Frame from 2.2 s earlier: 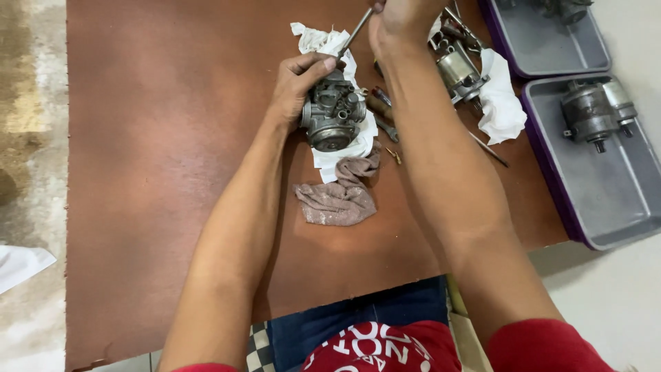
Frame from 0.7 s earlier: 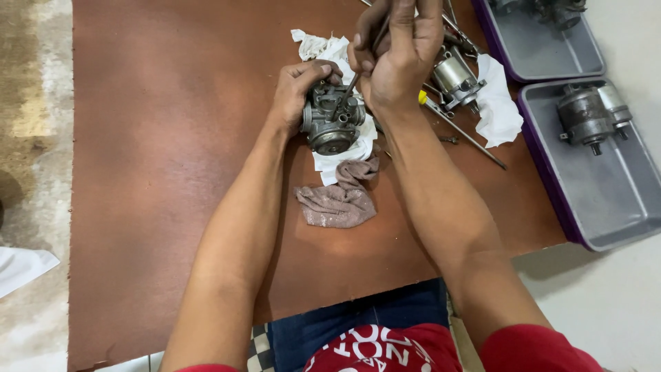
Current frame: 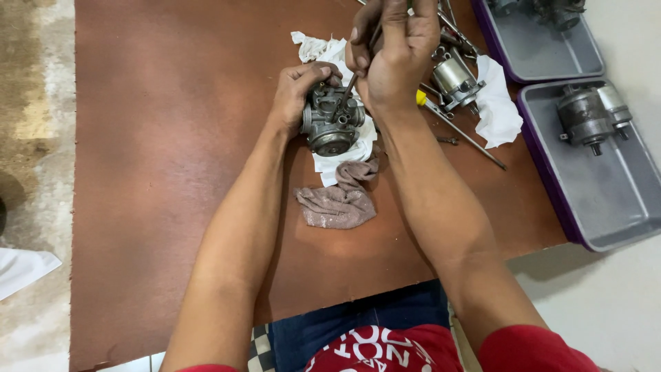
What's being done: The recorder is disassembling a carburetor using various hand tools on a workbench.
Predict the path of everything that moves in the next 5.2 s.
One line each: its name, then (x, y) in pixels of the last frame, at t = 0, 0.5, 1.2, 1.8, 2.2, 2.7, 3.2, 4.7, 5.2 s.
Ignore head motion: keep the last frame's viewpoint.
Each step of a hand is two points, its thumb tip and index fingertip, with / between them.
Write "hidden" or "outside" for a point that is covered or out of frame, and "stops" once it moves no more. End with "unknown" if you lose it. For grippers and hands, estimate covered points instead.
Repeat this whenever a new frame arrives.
black and red handled screwdriver: (372, 44) (373, 40) (366, 44) (347, 44) (353, 45) (353, 45) (352, 37) (316, 30) hidden
gray metal carburetor body: (333, 119) (332, 113) (329, 119) (329, 119) (329, 119) (329, 119) (329, 119) (321, 115) (316, 114)
left hand: (326, 71)/(336, 74) (321, 61)/(337, 57) (317, 21)/(331, 29) outside/(346, 3) outside outside outside outside unknown
right hand: outside outside/(383, 1) (392, 0)/outside (358, 11)/outside (357, 30)/(352, 18) (353, 48)/(344, 49) (341, 90)/(338, 67) (333, 91)/(329, 81) (321, 86)/(324, 77)

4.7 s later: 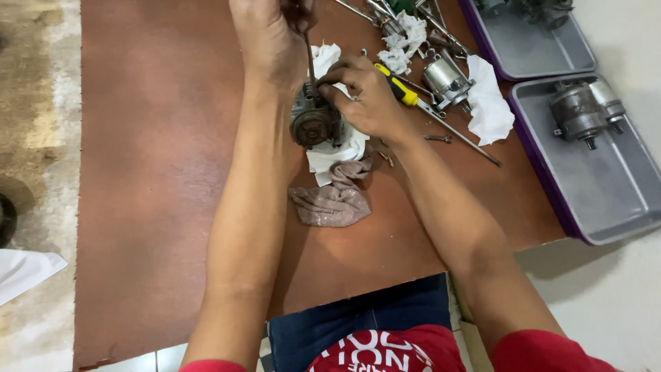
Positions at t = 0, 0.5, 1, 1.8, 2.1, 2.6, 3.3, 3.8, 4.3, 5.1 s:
black and red handled screwdriver: (306, 36) hidden hidden hidden hidden (341, 18) (346, 18) (345, 30) (338, 19) (314, 59)
right hand: (325, 94)/(322, 85) (315, 90)/(317, 82) (341, 53)/(340, 38) outside outside/(400, 4) (398, 119)/(387, 109) (380, 145)/(375, 140) (331, 61)/(329, 42) (365, 70)/(360, 58) (356, 100)/(353, 96)

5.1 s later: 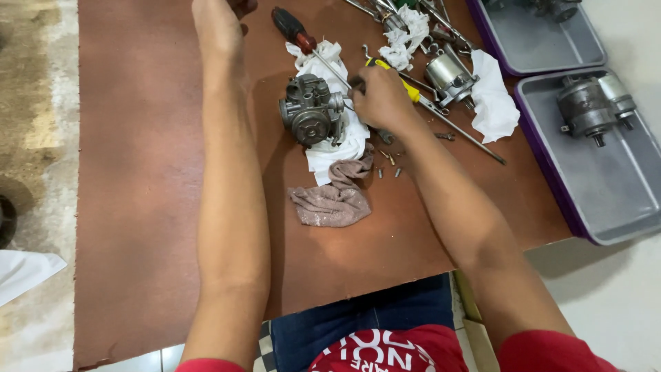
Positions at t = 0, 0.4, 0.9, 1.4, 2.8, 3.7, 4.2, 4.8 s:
black and red handled screwdriver: (314, 53) (323, 29) stops
gray metal carburetor body: (311, 110) (311, 110) (316, 106) (323, 105) (329, 116) stops
small gray carburetor cover: (305, 88) (305, 88) (309, 81) (341, 58) (391, 127) (398, 116) (409, 138) (427, 158)
left hand: outside outside outside/(325, 27) (304, 1)/(353, 54) (329, 15)/(375, 75) (336, 18)/(376, 77) stops
right hand: (362, 96)/(359, 91) (326, 67)/(325, 53) (319, 77)/(313, 66) (353, 55)/(347, 48) (404, 127)/(399, 114) (416, 106)/(402, 107) (419, 129)/(414, 126) (432, 148)/(436, 146)

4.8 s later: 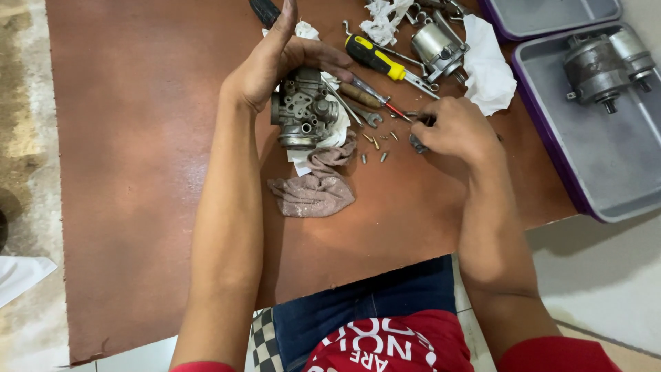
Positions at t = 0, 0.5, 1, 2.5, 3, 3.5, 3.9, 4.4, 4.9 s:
gray metal carburetor body: (304, 110) (303, 112) (305, 111) (304, 109) (303, 108) (296, 108) (292, 108) stops
thin brass jet: (367, 137) (367, 137) (367, 137) (367, 137) (373, 141) (322, 119) hidden hidden hidden
right hand: (422, 131)/(428, 128) (422, 109)/(429, 105) (429, 100)/(426, 93) (392, 146)/(396, 141) (391, 148)/(398, 146) (344, 122)/(342, 115) (330, 121)/(330, 115) (324, 121)/(318, 111) (322, 122)/(313, 117)

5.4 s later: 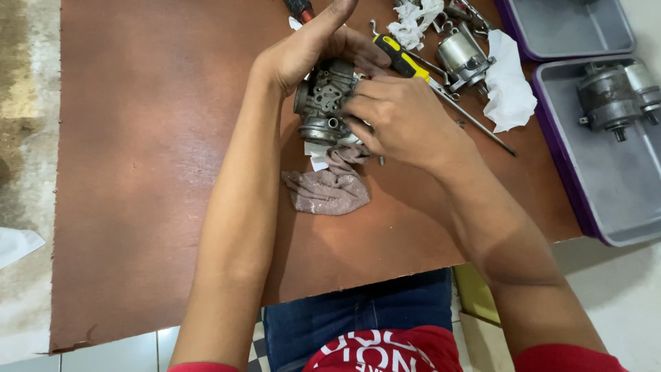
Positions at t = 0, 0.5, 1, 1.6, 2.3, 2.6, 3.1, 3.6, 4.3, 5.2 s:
right hand: (354, 118)/(352, 111) (352, 117)/(358, 112) (365, 124)/(351, 106) (356, 121)/(354, 109) (391, 130)/(385, 120) (420, 149)/(413, 143) (420, 154)/(412, 147) (419, 146)/(418, 143) (442, 133)/(432, 125) (427, 156)/(412, 145)

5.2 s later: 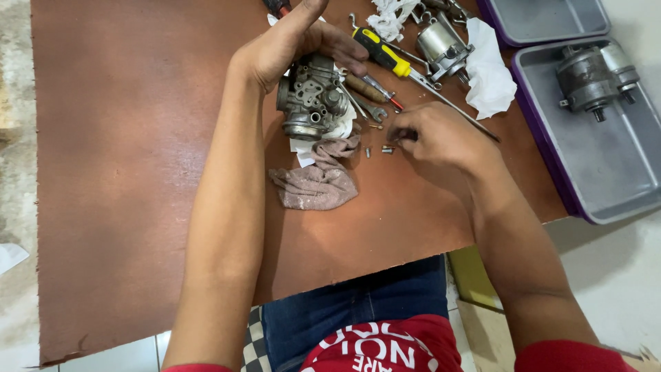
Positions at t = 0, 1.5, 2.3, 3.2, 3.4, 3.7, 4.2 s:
right hand: (410, 146)/(395, 136) (337, 120)/(328, 113) (362, 121)/(334, 113) (376, 121)/(358, 109) (383, 147)/(375, 142) (389, 151)/(389, 147) (389, 148)/(386, 144)

